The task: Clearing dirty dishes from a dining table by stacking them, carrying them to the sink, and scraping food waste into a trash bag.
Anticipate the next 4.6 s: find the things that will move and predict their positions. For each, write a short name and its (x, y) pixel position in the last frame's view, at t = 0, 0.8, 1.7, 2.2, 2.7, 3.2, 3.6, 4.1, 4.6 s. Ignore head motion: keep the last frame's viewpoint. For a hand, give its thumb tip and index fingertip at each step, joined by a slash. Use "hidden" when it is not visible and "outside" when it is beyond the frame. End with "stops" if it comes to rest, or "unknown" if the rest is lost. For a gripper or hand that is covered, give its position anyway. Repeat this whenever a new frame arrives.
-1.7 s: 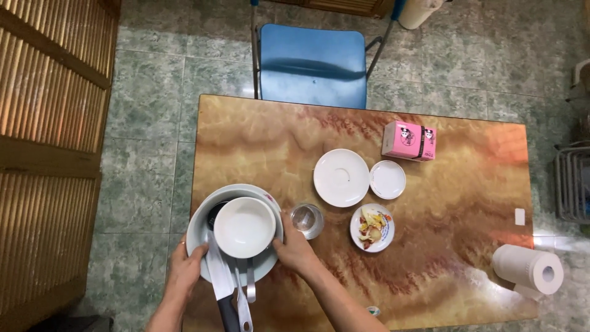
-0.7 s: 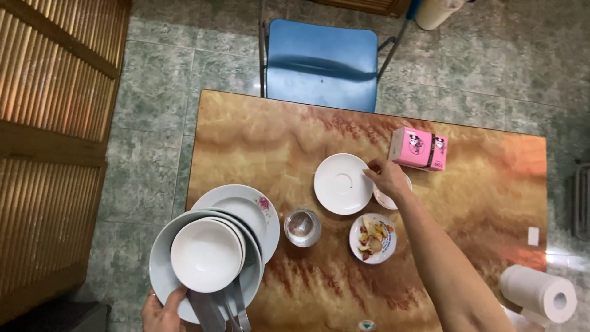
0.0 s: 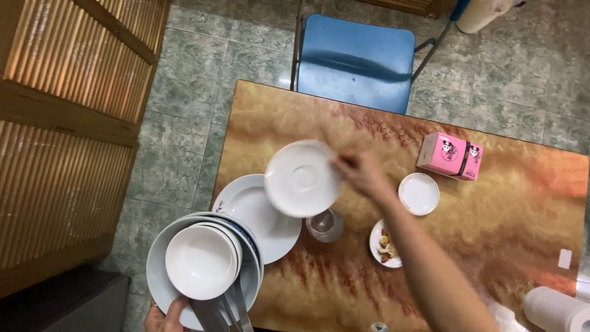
stack of bowls with knives and utensils: (205, 269) (217, 252) (245, 228) (249, 231) (248, 230) (233, 236) (233, 236) (233, 236) (243, 234)
large floral plate: (259, 216) (259, 216) (259, 216) (259, 216) hidden hidden hidden hidden (252, 230)
white saucer: (303, 178) (262, 213) (269, 201) hidden hidden hidden hidden hidden hidden
small white dish: (419, 194) (419, 194) (419, 194) (415, 197) (333, 195) (185, 237) (199, 243) (206, 231) (208, 233)
metal spoon: (242, 309) (253, 293) (271, 268) (272, 271) (270, 267) hidden hidden hidden hidden
left hand: (186, 292)/(176, 286) (197, 272)/(188, 265) (225, 246)/(213, 234) (226, 244)/(217, 233) (220, 243)/(219, 239) (195, 253)/(189, 231) (207, 257)/(200, 230) (186, 252)/(193, 245) (201, 189)/(215, 186)
right hand: (333, 161)/(330, 162) (282, 194)/(281, 189) (333, 204)/(340, 186) (425, 205)/(427, 210) (358, 198)/(361, 194) (210, 216)/(193, 228) (205, 222)/(201, 230) (291, 243)/(286, 266) (280, 248)/(272, 229)

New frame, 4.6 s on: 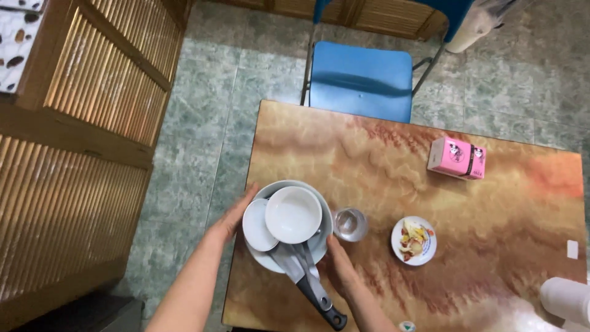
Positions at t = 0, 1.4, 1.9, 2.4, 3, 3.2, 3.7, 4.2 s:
stack of bowls with knives and utensils: (289, 226) (273, 213) (199, 73) (256, 16) outside outside outside outside
large floral plate: (293, 225) (276, 218) (222, 106) (263, 36) outside outside outside outside
small white dish: (260, 225) (243, 215) (151, 67) (216, 20) outside outside outside outside
left hand: (256, 184)/(258, 186) (245, 176)/(255, 177) (161, 75)/(173, 76) outside outside outside outside outside
right hand: (328, 234)/(313, 222) (301, 255)/(291, 237) (225, 37)/(222, 40) unknown

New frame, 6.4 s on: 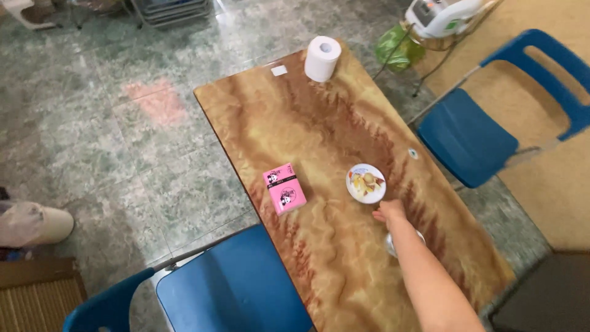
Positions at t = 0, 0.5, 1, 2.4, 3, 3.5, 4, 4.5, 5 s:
small blue-rimmed printed plate: (366, 184) (364, 184) (301, 238) outside hidden hidden hidden hidden hidden
right hand: (381, 203)/(385, 205) (377, 195)/(381, 196) (327, 231)/(326, 230) unknown

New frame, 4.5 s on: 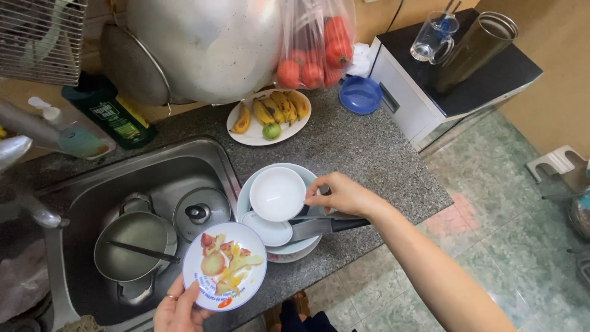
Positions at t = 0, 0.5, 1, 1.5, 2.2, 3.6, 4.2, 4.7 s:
small blue-rimmed printed plate: (224, 267) (240, 249) (407, 225) (497, 204) (451, 231) (377, 241) (378, 244) (372, 237)
metal spoon: (313, 199) (372, 173) (536, 169) (563, 164) (484, 192) (386, 224) (393, 222) (395, 234)
left hand: (197, 283)/(195, 267) (213, 262)/(212, 242) (381, 227)/(374, 204) (488, 214)/(472, 200) (457, 246)/(441, 239) (379, 247)/(374, 244) (382, 248)/(378, 246) (377, 241)/(369, 239)
right hand: (305, 201)/(309, 203) (394, 154)/(396, 163) outside/(568, 182) (589, 187)/(561, 173) (495, 202)/(493, 207) (384, 230)/(387, 231) (394, 227)/(395, 228) (394, 235)/(393, 237)

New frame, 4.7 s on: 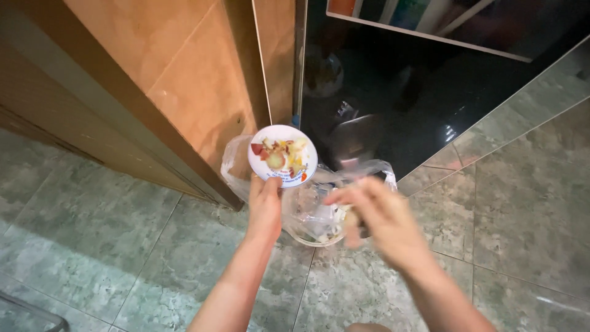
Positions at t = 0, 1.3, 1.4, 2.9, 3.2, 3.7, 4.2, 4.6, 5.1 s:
small blue-rimmed printed plate: (282, 156) (296, 186) (296, 184) (288, 178) (277, 180) (324, 203) (299, 194) (317, 198) (290, 186)
metal spoon: (355, 189) (325, 191) (331, 200) (325, 206) (324, 210) (293, 206) (258, 201) (282, 211) (257, 202)
clear plastic trash bag: (315, 201) (315, 201) (315, 201) (315, 201) (315, 201) (315, 201) (322, 233) (326, 231) (321, 218)
left hand: (280, 177)/(269, 159) (279, 197)/(279, 183) (280, 196)/(279, 180) (270, 193)/(266, 175) (261, 196)/(254, 176) (305, 227)/(309, 210) (281, 218)/(281, 203) (309, 223)/(304, 206) (284, 208)/(273, 194)
right hand: (352, 187)/(335, 199) (336, 198)/(328, 193) (343, 205)/(336, 203) (335, 214)/(329, 211) (336, 217)/(329, 210) (333, 221)/(328, 224) (336, 234)/(331, 238) (340, 250)/(339, 252) (337, 222)/(334, 222)

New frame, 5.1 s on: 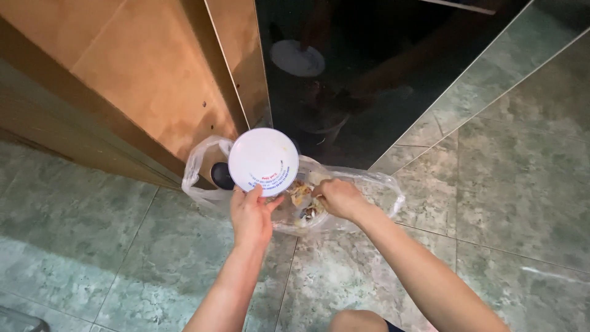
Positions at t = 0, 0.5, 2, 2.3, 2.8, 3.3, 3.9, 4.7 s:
small blue-rimmed printed plate: (264, 162) (258, 165) (248, 181) (250, 182) (233, 184) (248, 243) (249, 326) (58, 314)
metal spoon: (230, 180) (223, 182) (209, 198) (209, 200) (189, 204) (199, 227) (213, 286) outside
small white plastic bottle: hidden hidden (299, 205) (299, 207) (301, 199) (292, 195) (151, 195) (212, 179)
left hand: (258, 184)/(248, 172) (251, 186)/(242, 175) (237, 204)/(235, 189) (240, 208)/(237, 191) (222, 214)/(220, 195) (215, 260)/(228, 240) outside/(230, 315) outside/(27, 328)
right hand: (318, 199)/(315, 199) (308, 191)/(305, 184) (317, 199)/(319, 196) (321, 201)/(316, 194) (317, 195)/(318, 178) (324, 175)/(328, 161) (211, 165)/(209, 147) (229, 172)/(224, 165)

